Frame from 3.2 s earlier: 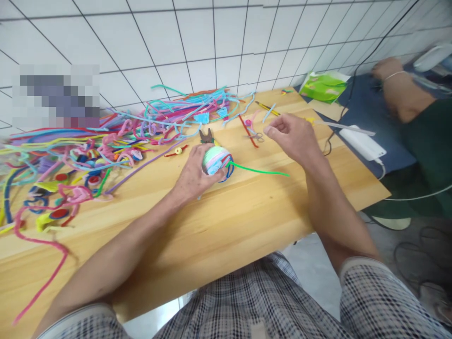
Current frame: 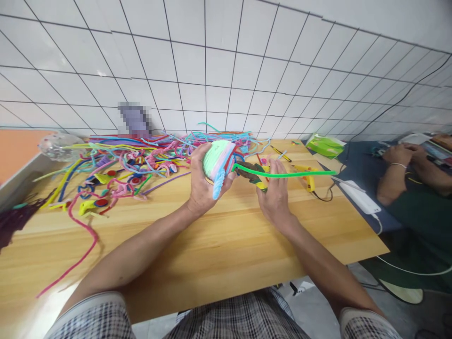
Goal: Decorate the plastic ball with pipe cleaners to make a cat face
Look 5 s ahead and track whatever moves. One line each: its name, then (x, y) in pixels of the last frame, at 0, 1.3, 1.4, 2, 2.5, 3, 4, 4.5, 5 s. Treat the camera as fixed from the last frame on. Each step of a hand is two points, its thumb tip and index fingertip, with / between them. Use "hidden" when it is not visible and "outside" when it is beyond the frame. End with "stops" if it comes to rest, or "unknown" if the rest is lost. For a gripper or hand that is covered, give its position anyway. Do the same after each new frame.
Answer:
pliers with yellow-green handles: (254, 176) (252, 176) (252, 175) (249, 176) (248, 176) (245, 176) (243, 180) (243, 177) (247, 179)
green pipe cleaner: (284, 175) (277, 183) (279, 180) (275, 171) (273, 176) (269, 174) (264, 173) (261, 172) (261, 164)
left hand: (238, 180)/(209, 146) (243, 186)/(215, 153) stops
right hand: (260, 184)/(271, 158) (252, 184)/(258, 160) (252, 185)/(257, 160) (253, 186)/(255, 161) (254, 184)/(249, 167) (251, 181)/(247, 171) (242, 184)/(242, 175) (248, 184)/(244, 167) (255, 184)/(251, 178)

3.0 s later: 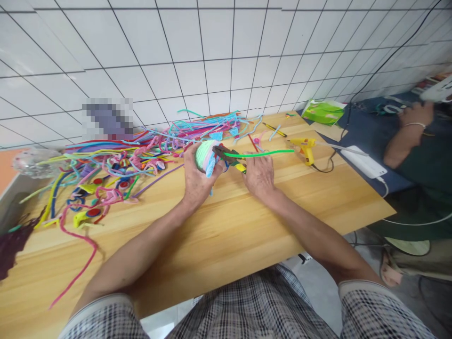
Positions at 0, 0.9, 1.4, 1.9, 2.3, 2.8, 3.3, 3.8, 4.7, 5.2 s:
plastic ball decorated with pipe cleaners: (209, 157) (209, 158) (209, 159) (204, 153) (199, 147) (212, 155) (218, 159) (223, 164) stops
pliers with yellow-green handles: (235, 161) (235, 165) (234, 163) (237, 164) (233, 185) stops
green pipe cleaner: (260, 154) (255, 154) (253, 154) (250, 144) (247, 135) (265, 160) (262, 135) (261, 134) (264, 123) hidden
right hand: (245, 165)/(239, 155) (237, 169)/(235, 160) (243, 169)/(236, 151) (249, 168)/(245, 161) (227, 169)/(227, 158) (225, 153)/(218, 156) (229, 146)/(230, 153) (228, 153)/(235, 159) (232, 145)/(245, 156) (225, 159)/(228, 152)

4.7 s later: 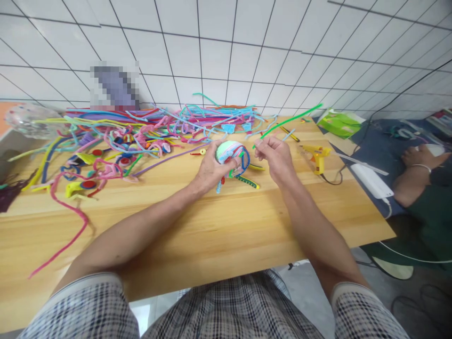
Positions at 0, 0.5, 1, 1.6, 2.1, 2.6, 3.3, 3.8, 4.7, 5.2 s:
plastic ball decorated with pipe cleaners: (231, 157) (231, 157) (233, 158) (237, 160) (237, 162) (241, 152) (231, 158) (229, 159) (234, 171) (226, 175)
green pipe cleaner: (287, 121) hidden hidden hidden hidden hidden (255, 147) stops
left hand: (239, 159)/(228, 144) (239, 157)/(229, 146) (241, 163)/(233, 149) (243, 166)/(236, 152) (236, 163)/(239, 150) (228, 145)/(233, 140) (230, 151)/(226, 142) (226, 146)/(228, 144) (237, 189)/(236, 166) (231, 185)/(224, 164)
right hand: (248, 139)/(257, 153) (238, 152)/(241, 146) (240, 157)/(239, 146) (243, 153)/(241, 148) (244, 153)/(241, 149) (253, 146)/(251, 149) (243, 153)/(243, 154) (241, 155)/(242, 154) (244, 166)/(244, 166) (231, 171)/(234, 170)

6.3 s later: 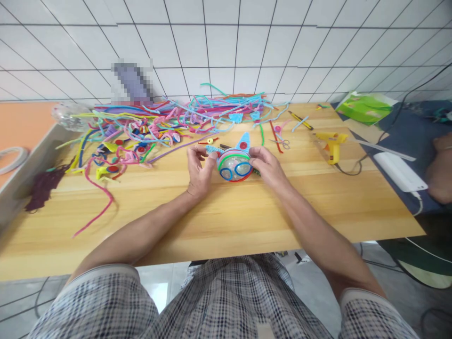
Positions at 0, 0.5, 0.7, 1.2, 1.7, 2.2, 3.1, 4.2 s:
plastic ball decorated with pipe cleaners: (234, 165) (233, 166) (233, 165) (236, 167) (236, 166) (229, 156) stops
yellow hot glue gun: (333, 143) (333, 143) (333, 143) (333, 143) (317, 143) (296, 143) (263, 151) (264, 151)
left hand: (212, 151)/(204, 151) (231, 159)/(231, 151) (229, 157)/(228, 149) (234, 161)/(231, 151) (234, 164)/(234, 151) (232, 157)/(225, 144) stops
right hand: (247, 160)/(247, 154) (246, 160)/(247, 153) (243, 160)/(245, 153) (312, 148)/(318, 145) unknown

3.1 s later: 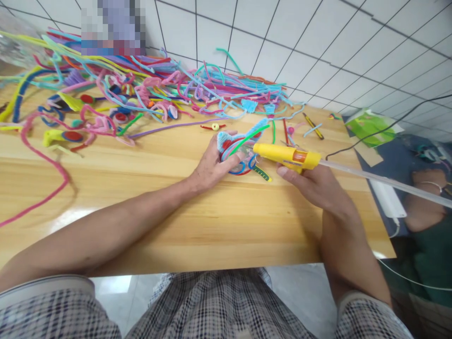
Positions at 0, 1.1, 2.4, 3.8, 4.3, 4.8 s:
yellow hot glue gun: (290, 156) (287, 157) (351, 161) stops
left hand: (243, 155)/(237, 137) (244, 156)/(238, 137) (240, 155)/(234, 136) (238, 149)/(238, 136) (238, 149)/(238, 134) (234, 145)/(236, 133)
right hand: (273, 167)/(275, 173) (272, 168)/(271, 169) (336, 171)/(344, 180) (260, 146)/(246, 144) (260, 150)/(244, 146) (258, 152)/(244, 146)

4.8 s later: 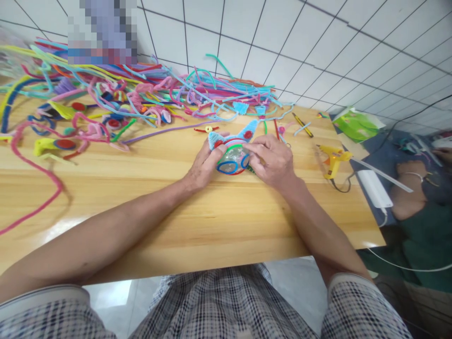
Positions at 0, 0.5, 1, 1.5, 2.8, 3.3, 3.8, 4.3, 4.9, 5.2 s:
left hand: (227, 146)/(229, 134) (228, 147)/(230, 135) (230, 147)/(230, 136) (228, 147)/(230, 136) (220, 155)/(225, 132) (222, 165)/(232, 137) (227, 170)/(232, 142) (228, 170)/(235, 141) stops
right hand: (251, 152)/(237, 146) (251, 153)/(237, 145) (249, 158)/(240, 147) (244, 163)/(238, 146) (244, 163)/(236, 145) (245, 163)/(238, 145) stops

